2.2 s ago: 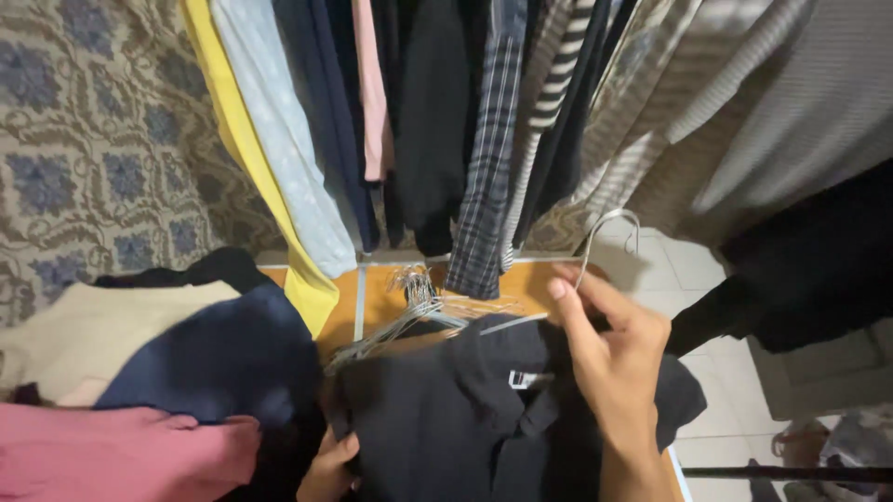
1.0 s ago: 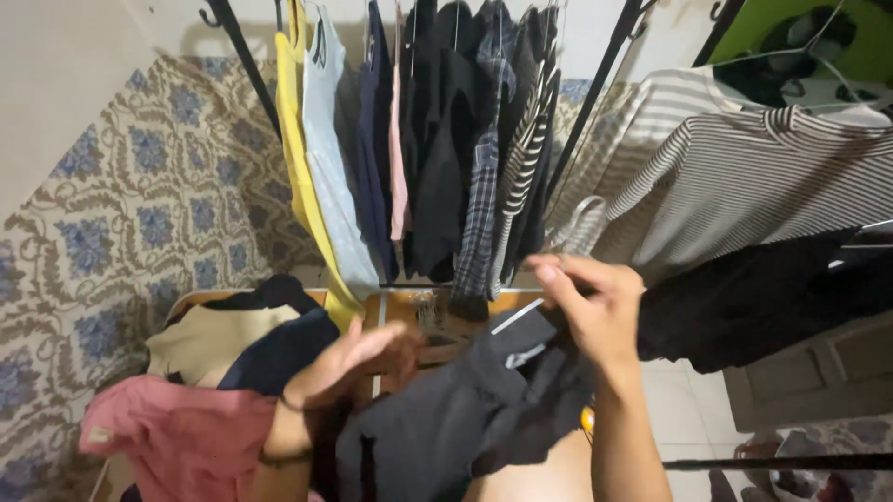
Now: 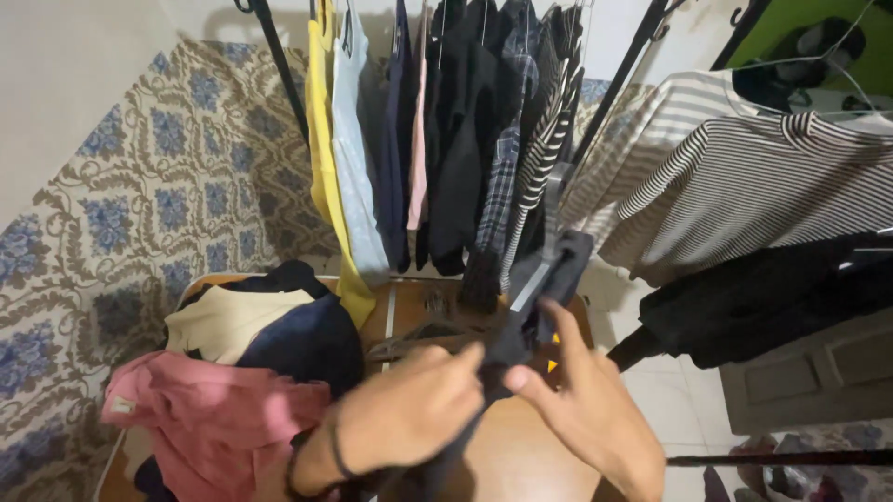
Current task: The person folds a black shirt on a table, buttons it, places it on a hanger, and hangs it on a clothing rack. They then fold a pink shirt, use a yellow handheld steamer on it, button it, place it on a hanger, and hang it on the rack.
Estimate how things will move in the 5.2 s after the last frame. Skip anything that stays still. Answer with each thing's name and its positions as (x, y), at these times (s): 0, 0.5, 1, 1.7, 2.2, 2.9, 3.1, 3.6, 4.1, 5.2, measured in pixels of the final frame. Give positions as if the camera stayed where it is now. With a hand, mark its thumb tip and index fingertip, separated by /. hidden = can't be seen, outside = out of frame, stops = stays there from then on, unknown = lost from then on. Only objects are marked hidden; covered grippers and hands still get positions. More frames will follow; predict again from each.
black collared shirt on wire hanger: (495, 363) (555, 331) (589, 386) (582, 356) (576, 345) (557, 319) (530, 287) (471, 194) (477, 184) (447, 140)
black long-sleeved top: (465, 132) (465, 132) (465, 132) (497, 68) (551, 67) (565, 77) (545, 58) (545, 58) (545, 58) (511, 143)
left hand: (478, 388)/(461, 386) (606, 441)/(564, 414) (490, 195)/(479, 176) (496, 102)/(482, 100) (566, 110)/(562, 112) (595, 122)/(580, 126) (526, 120)/(526, 114) (446, 127)/(451, 98) (454, 122)/(458, 98) (457, 176)/(457, 141)
right hand: (513, 363)/(549, 308) (597, 360)/(596, 313) (675, 431)/(667, 394) (678, 397)/(652, 322) (687, 371)/(667, 290) (623, 275)/(610, 210) (587, 208)/(582, 153) (508, 97)/(517, 52) (482, 43)/(492, 10) (480, 78)/(497, 70)

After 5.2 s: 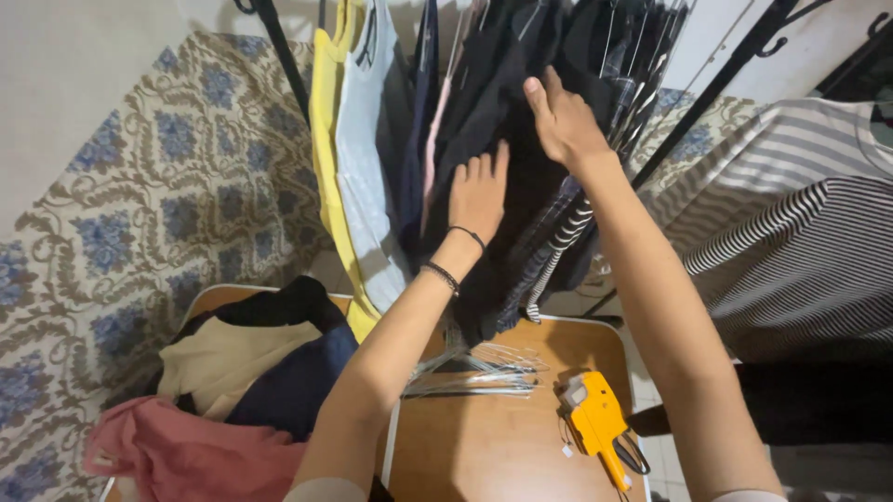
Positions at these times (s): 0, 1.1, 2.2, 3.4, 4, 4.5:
black collared shirt on wire hanger: (481, 139) (474, 165) (503, 199) stops
black long-sleeved top: (558, 153) (588, 201) (494, 469) stops
left hand: (494, 187)/(498, 147) (495, 255)/(496, 246) (436, 418)/(442, 400) (439, 478)/(443, 472) (437, 467)/(442, 462) (439, 483)/(440, 469)
right hand: (534, 80)/(552, 70) (556, 277)/(564, 279) (495, 382)/(493, 365) (457, 472)/(456, 461) (455, 462)/(455, 452) (452, 465)/(452, 454)

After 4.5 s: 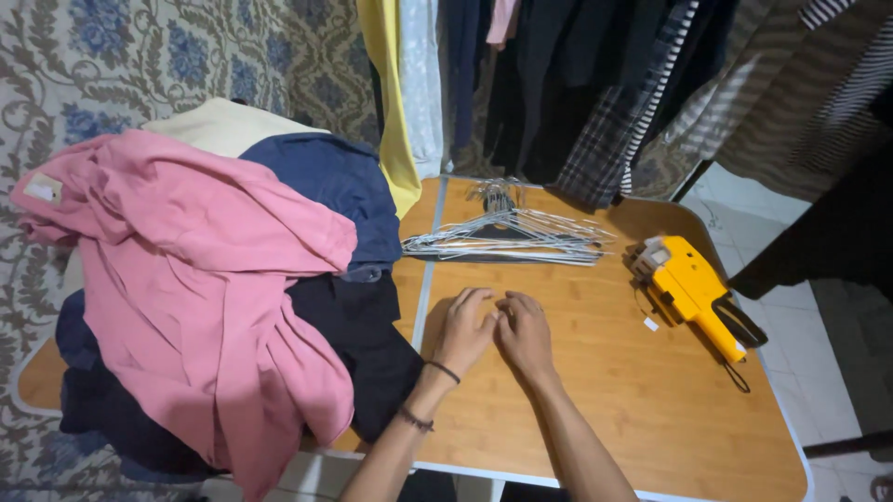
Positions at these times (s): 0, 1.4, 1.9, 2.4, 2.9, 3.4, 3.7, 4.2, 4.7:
pink button-up shirt: (202, 279) (300, 229) (430, 279) (459, 347) (626, 344) (566, 367) (554, 374) (527, 377) (512, 375)
loose black garment: (363, 342) (363, 342) (363, 342) (363, 342) (263, 325) (293, 268) (231, 160) (253, 186) (293, 185)
left hand: (490, 312)/(492, 297) (235, 29)/(242, 4) (470, 119)/(488, 102) (557, 232)/(571, 223) (353, 347)/(394, 307) (247, 154)/(283, 127) (121, 64)/(120, 44) (167, 114)/(150, 110) (135, 139)/(147, 145)
right hand: (502, 311)/(502, 303) (511, 312)/(511, 304) (511, 307)/(515, 295) (544, 283)/(513, 268) (555, 288)/(527, 274) (581, 335)/(557, 319) (600, 340)/(575, 325) (578, 315)/(559, 302) (563, 325)/(555, 309)

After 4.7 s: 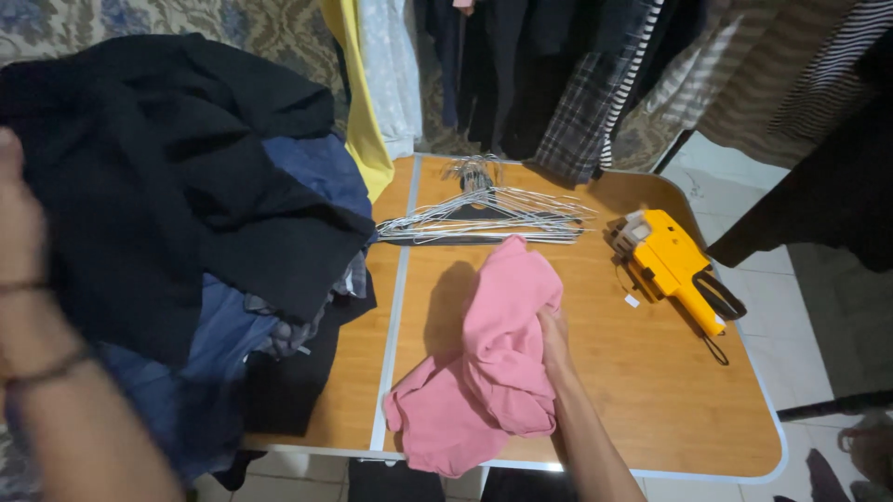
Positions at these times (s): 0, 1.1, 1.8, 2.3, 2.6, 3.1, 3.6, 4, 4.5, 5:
pink button-up shirt: (488, 360) (493, 335) (502, 361) (503, 380) (479, 379) (481, 409) (495, 336) (478, 362) (486, 380) (482, 374)
left hand: (38, 153)/(56, 160) (435, 279)/(450, 286) (604, 470)/(596, 427) (464, 326)/(482, 313) (430, 317)/(460, 298) (450, 383)/(489, 340) (442, 270)/(427, 240) (474, 338)/(422, 263) (446, 309)/(428, 269) (425, 309)/(401, 265)
right hand: (532, 304)/(523, 289) (553, 294)/(563, 270) (553, 347)/(580, 311) (505, 411)/(513, 348) (499, 483)/(471, 437) (521, 390)/(501, 343) (601, 292)/(580, 273) (494, 351)/(510, 292) (526, 349)/(511, 320) (543, 357)/(549, 320)

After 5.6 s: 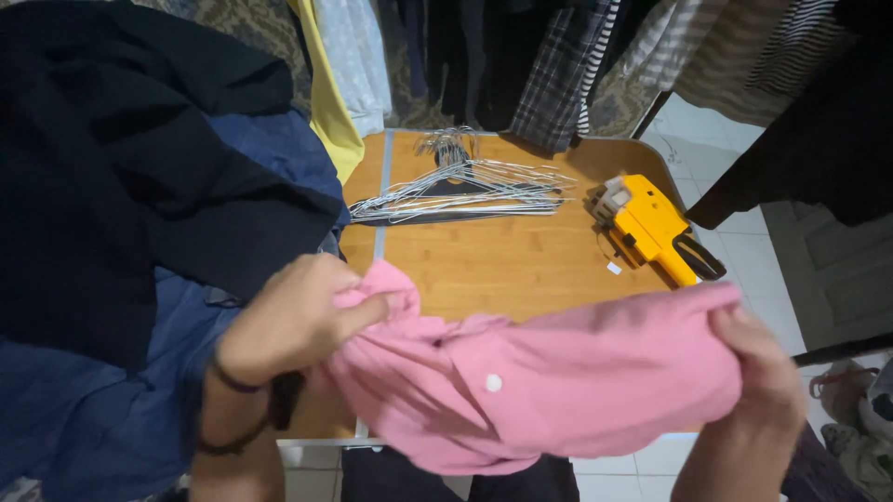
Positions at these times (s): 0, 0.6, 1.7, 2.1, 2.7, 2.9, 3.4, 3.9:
pink button-up shirt: (516, 383) (463, 369) (459, 337) (457, 344) (461, 391) (462, 392) (455, 398) (468, 387)
gray plaid garment: (266, 321) (266, 321) (266, 321) (266, 321) (266, 321) (266, 321) (266, 321) (316, 301)
left hand: (392, 296)/(335, 308) (387, 263)/(382, 236) (314, 338)/(322, 315) (382, 368)/(338, 309) outside/(353, 476) outside (337, 344)/(327, 320) (350, 325)/(340, 302)
right hand: (702, 305)/(665, 286) (562, 307)/(583, 284) (625, 336)/(610, 322) (609, 357)/(601, 351) (622, 490)/(616, 500) outside (574, 285)/(586, 272) (575, 311)/(583, 303)

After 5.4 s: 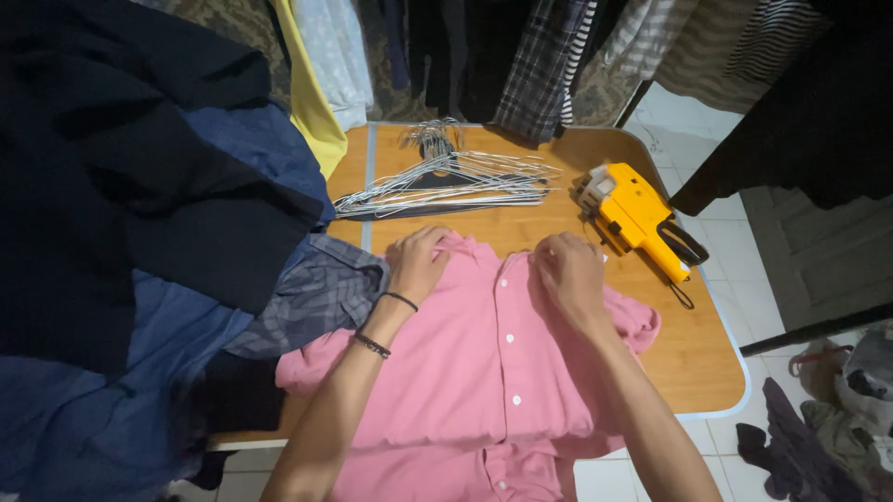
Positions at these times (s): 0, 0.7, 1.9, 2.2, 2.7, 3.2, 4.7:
pink button-up shirt: (467, 370) (480, 373) (479, 376) (479, 377) (480, 380) stops
yellow price label gun: (635, 212) (638, 212) (563, 242) (572, 263) (574, 282) (547, 298) (648, 269)
left hand: (452, 252)/(447, 232) (452, 268)/(462, 250) (469, 285)/(451, 284) (469, 289)/(461, 287) (472, 291)/(467, 283) (464, 299)/(484, 268) (483, 277)/(489, 278)
right hand: (534, 263)/(538, 257) (640, 256)/(667, 227) (594, 286)/(606, 254) (602, 307)/(616, 281) (611, 332)/(606, 306) (584, 350)/(573, 312) (659, 326)/(672, 313)

